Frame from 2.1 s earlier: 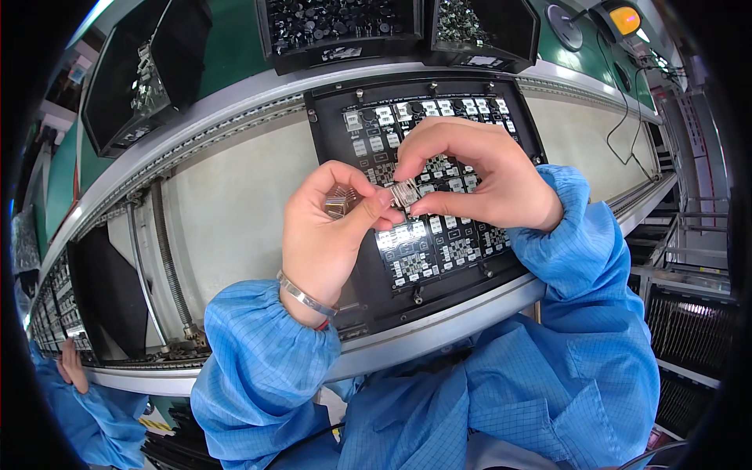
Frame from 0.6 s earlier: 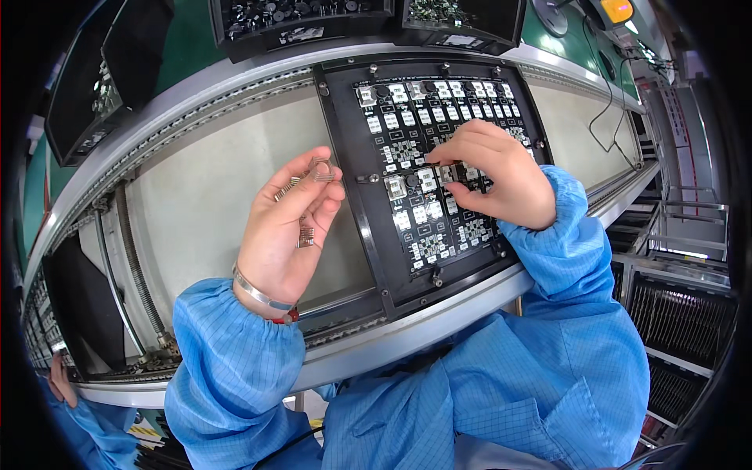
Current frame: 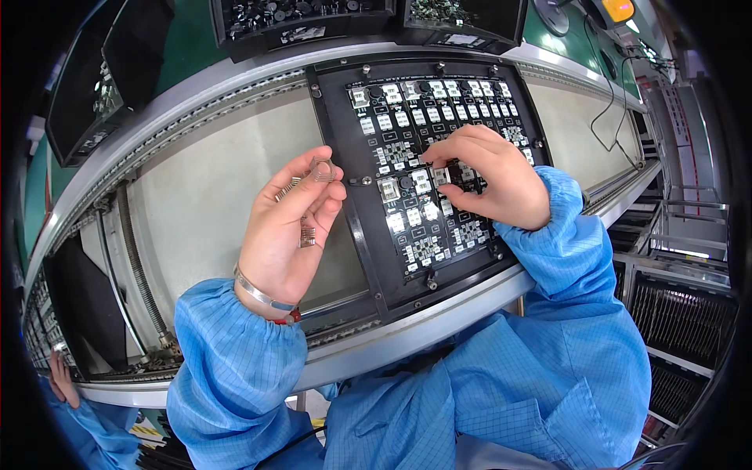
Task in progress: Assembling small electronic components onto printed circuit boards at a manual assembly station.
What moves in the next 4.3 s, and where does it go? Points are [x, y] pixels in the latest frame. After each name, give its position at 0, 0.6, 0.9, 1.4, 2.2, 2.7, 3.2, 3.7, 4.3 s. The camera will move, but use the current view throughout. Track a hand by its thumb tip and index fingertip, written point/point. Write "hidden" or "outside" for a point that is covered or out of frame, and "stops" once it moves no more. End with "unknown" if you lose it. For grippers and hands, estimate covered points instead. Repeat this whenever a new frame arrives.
handful of metal USB connectors: [297, 209] [304, 215] [311, 220] [344, 227] [361, 243] [358, 244] [349, 247] [363, 260] [307, 232]
metal USB connector: [441, 176] [432, 182] [429, 186] stops
metal USB connector: [323, 172] [336, 180] [346, 189] [398, 225] [439, 91] [433, 92] [424, 92] [414, 95] [414, 95]
metal USB connector: hidden hidden hidden hidden [382, 212] [378, 213] [369, 212] [390, 214] [438, 186]
left hand: [317, 175]/[323, 151] [329, 180]/[338, 158] [343, 189]/[351, 168] [390, 222]/[385, 208] [361, 192]/[387, 194] [359, 191]/[384, 193] [353, 193]/[380, 191] [377, 213]/[398, 176] [294, 177]/[312, 156]
right hand: [452, 187]/[431, 158] [442, 192]/[434, 171] [437, 197]/[428, 178] [425, 260]/[407, 197] [453, 99]/[435, 78] [443, 100]/[424, 76] [435, 99]/[424, 75] [418, 212]/[397, 187] [453, 183]/[439, 175]

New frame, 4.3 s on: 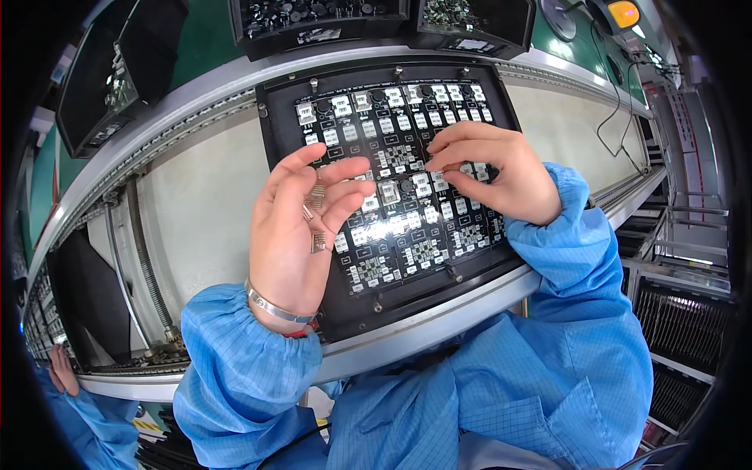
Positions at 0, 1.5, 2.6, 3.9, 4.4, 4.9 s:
handful of metal USB connectors: [315, 221] [349, 219] [406, 239] [425, 238] [439, 235] [473, 242]
metal USB connector: hidden hidden [458, 94] [460, 99] [467, 98] [477, 96]
metal USB connector: hidden hidden [424, 215] [443, 199] [451, 188] [495, 197]
left hand: [304, 169]/[321, 151] [343, 168]/[361, 152] [431, 176]/[447, 166] [449, 170]/[470, 173] [463, 188]/[475, 156] [504, 182]/[493, 139]
right hand: [452, 177]/[439, 169] [446, 193]/[432, 162] [472, 100]/[457, 86] [463, 103]/[445, 74] [473, 106]/[466, 82] [522, 207]/[507, 177]

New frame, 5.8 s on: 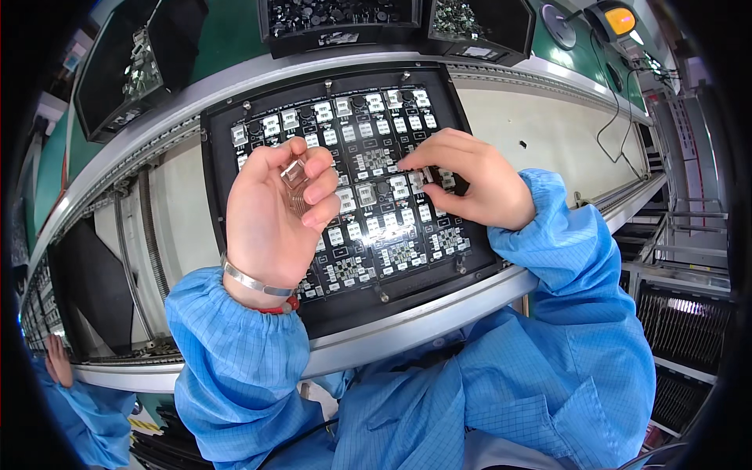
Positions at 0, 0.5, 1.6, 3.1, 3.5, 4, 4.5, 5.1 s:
black carrier tray with populated circuit board: [343, 190] [343, 190] [343, 190] [358, 192] [426, 196] [586, 185] stops
black slotted carrier tray: hidden hidden hidden hidden outside [253, 469] hidden hidden
handful of metal USB connectors: [295, 186] [302, 181] [322, 176] hidden hidden hidden hidden hidden
left hand: [284, 146]/[295, 150] [293, 141]/[304, 142] [311, 136]/[323, 137] [98, 42]/[118, 35] [124, 454]/[121, 448] outside unknown
right hand: [435, 186]/[411, 170] [428, 187]/[398, 155] [425, 190]/[394, 158] [471, 160]/[476, 131] [454, 161]/[454, 128] [470, 156]/[448, 122] [611, 199]/[597, 153] unknown

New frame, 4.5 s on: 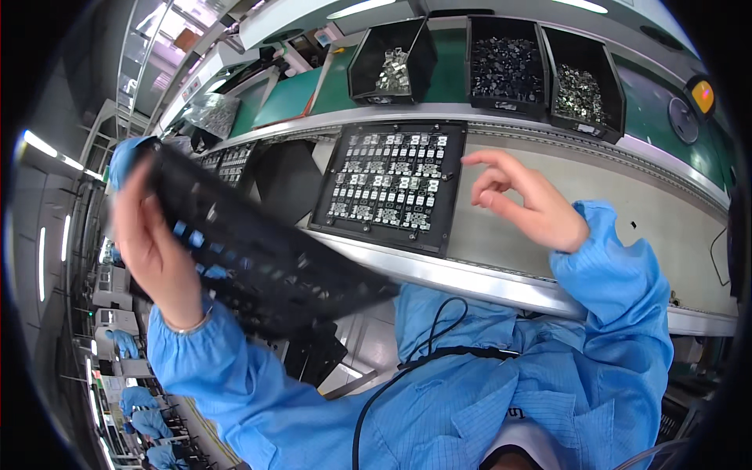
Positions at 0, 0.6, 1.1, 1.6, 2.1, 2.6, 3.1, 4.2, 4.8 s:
black slotted carrier tray: [253, 253] [552, 77] [612, 297] [591, 244] [577, 236] [573, 221] [569, 202] stops

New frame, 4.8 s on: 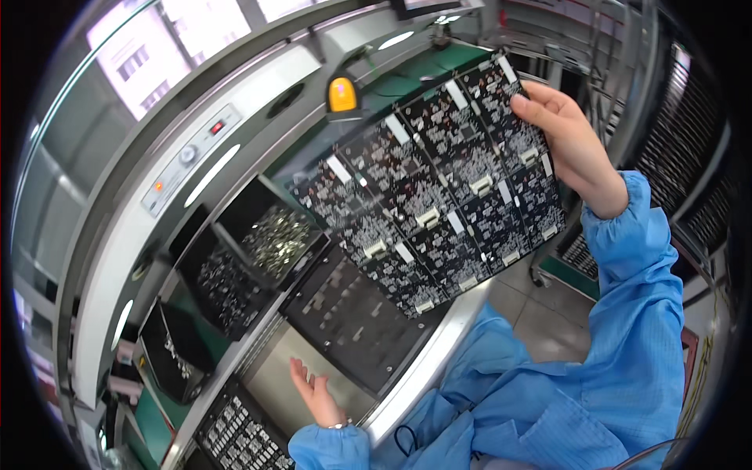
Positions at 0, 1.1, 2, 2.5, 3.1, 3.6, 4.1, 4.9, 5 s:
black circuit board panel: [432, 188] [349, 304] [375, 179] [352, 261] [383, 305] [352, 300] [344, 309] stops
left hand: [320, 377]/[292, 359] [323, 368]/[331, 343] [350, 367]/[321, 345] [358, 353]/[339, 316] [291, 347]/[299, 322] [365, 366]/[355, 344] [385, 373]/[370, 353] [315, 328]/[303, 310] [311, 320]/[290, 303]
right hand: [516, 103]/[490, 93] [428, 280]/[417, 257] [430, 184]/[427, 155] [417, 322]/[407, 271] [431, 258]/[413, 235] [419, 252]/[405, 229] [421, 310]/[398, 299] [448, 281]/[423, 270] [446, 281]/[429, 268]

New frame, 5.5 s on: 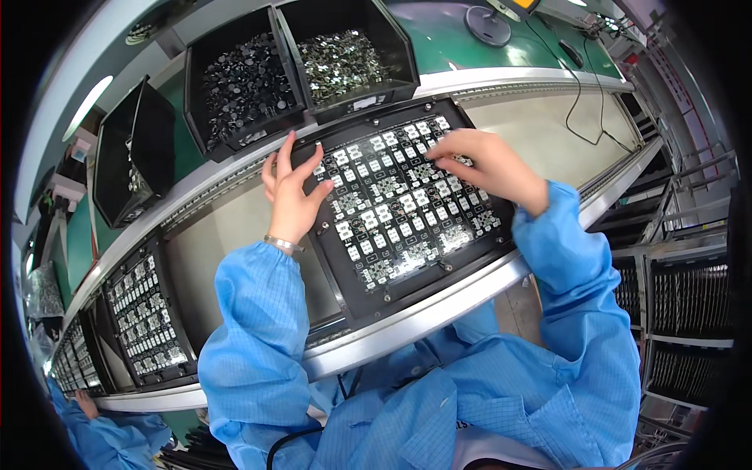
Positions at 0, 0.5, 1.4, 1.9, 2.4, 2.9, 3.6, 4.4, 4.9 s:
small silver component: hidden hidden hidden hidden [365, 82] [397, 127] [395, 136] hidden hidden
small black round component: hidden hidden hidden hidden hidden [349, 122] [359, 136] [400, 127] hidden
left hand: [330, 189]/[324, 153] [332, 189]/[326, 155] [369, 272]/[352, 217] [287, 106]/[287, 97] [274, 96]/[276, 92] [343, 130]/[344, 116] [352, 143]/[354, 132] [384, 139]/[400, 119] [391, 137]/[414, 124]
right hand: [444, 169]/[435, 154] [397, 137]/[385, 129] [373, 106]/[374, 100] [335, 97]/[333, 94] [374, 78]/[366, 79] [411, 135]/[407, 127] [406, 141]/[403, 134] [372, 70]/[363, 59] [375, 82]/[371, 84]

